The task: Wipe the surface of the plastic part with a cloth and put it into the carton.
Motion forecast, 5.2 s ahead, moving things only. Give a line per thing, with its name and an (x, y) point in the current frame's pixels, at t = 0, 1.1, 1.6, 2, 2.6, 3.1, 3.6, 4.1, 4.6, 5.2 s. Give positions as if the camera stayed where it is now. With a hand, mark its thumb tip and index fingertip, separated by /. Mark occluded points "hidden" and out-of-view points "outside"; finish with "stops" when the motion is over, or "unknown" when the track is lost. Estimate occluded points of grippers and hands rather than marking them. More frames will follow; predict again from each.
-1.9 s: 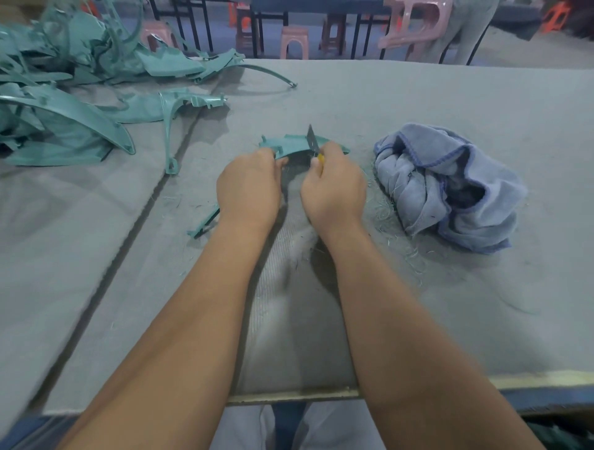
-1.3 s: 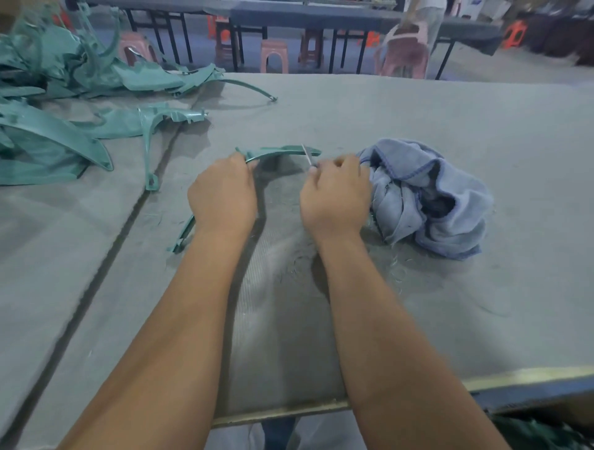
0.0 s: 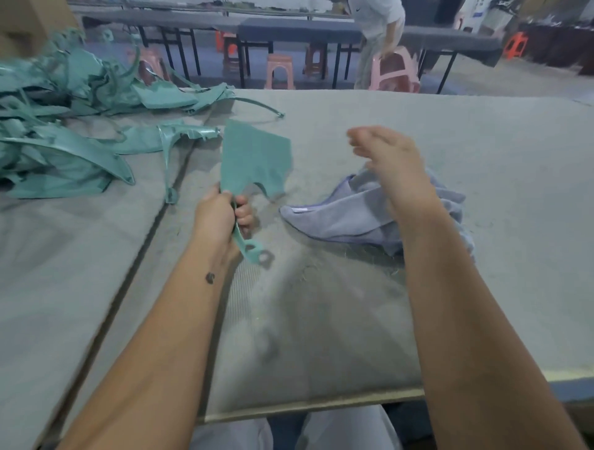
teal plastic part with a curved arm: (249, 169) (282, 171) (265, 165) (286, 174) (283, 173) (279, 174) (284, 172) (283, 172) (186, 157) (213, 184)
blue-grey cloth: (371, 212) (377, 208) (371, 198) (377, 199) (375, 195) (374, 199) (374, 207) (371, 207) (372, 206) (358, 213)
left hand: (232, 202)/(235, 191) (260, 200)/(257, 199) (274, 211)/(278, 186) (277, 207)/(277, 196) (281, 209)/(281, 201) (272, 192)/(276, 198) (271, 193)/(276, 203) (268, 192)/(273, 205) (209, 176)/(224, 164) (280, 189)/(290, 194)
right hand: (354, 133)/(343, 134) (438, 171)/(435, 183) (275, 179)/(270, 173) (333, 164)/(326, 163) (329, 142)/(316, 144) (323, 178)/(311, 177) (316, 198)/(304, 199) (311, 197)/(310, 202) (329, 163)/(326, 168) (279, 173)/(286, 189)

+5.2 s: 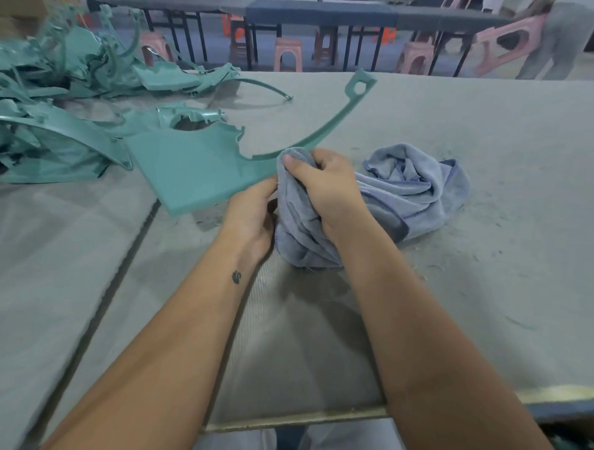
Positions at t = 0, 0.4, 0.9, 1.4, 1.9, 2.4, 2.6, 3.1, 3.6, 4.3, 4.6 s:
teal plastic part with a curved arm: (213, 169) (252, 155) (259, 148) (261, 168) (266, 147) (275, 157) (218, 137) (261, 199) (259, 186) (258, 169) (237, 178)
blue-grey cloth: (373, 202) (380, 200) (384, 201) (370, 189) (379, 200) (365, 204) (364, 196) (373, 201) (373, 203) (363, 207) (365, 208)
left hand: (287, 176)/(298, 181) (256, 163)/(259, 158) (264, 166)/(260, 160) (260, 182)/(258, 175) (274, 153)/(248, 147) (260, 162)/(260, 147) (182, 130)/(189, 125) (239, 140)/(270, 136) (226, 140)/(265, 137) (234, 152)/(255, 140) (199, 151)/(217, 135)
right hand: (285, 158)/(293, 176) (319, 152)/(320, 160) (315, 159)/(331, 160) (402, 139)/(403, 135) (339, 151)/(345, 165) (354, 137)/(345, 152) (372, 142)/(381, 130) (276, 155)/(282, 147) (288, 159)/(288, 158) (264, 187)/(270, 197) (270, 213)/(276, 219)

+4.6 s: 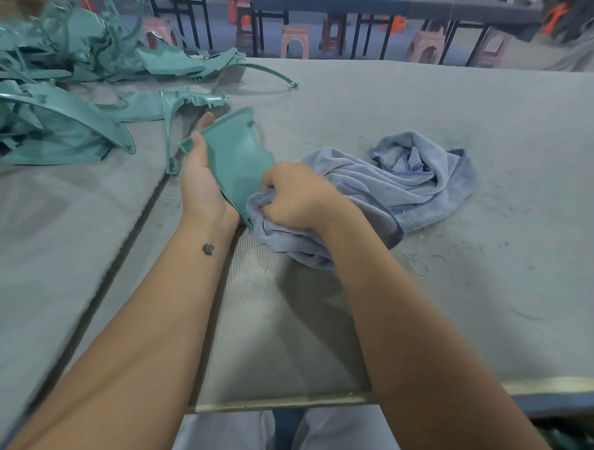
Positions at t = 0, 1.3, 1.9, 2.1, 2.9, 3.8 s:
teal plastic part with a curved arm: (239, 162) (253, 153) (243, 118) (325, 131) (392, 119) outside
blue-grey cloth: (369, 195) (382, 190) (380, 189) (391, 189) (359, 217) (359, 217)
left hand: (201, 132)/(219, 117) (228, 123)/(248, 105) (236, 114)/(236, 77) (294, 165)/(322, 129) (356, 131)/(335, 93) outside
right hand: (272, 198)/(278, 204) (276, 149)/(272, 131) (326, 146)/(319, 126) (334, 137)/(320, 131) (474, 156)/(487, 147) outside

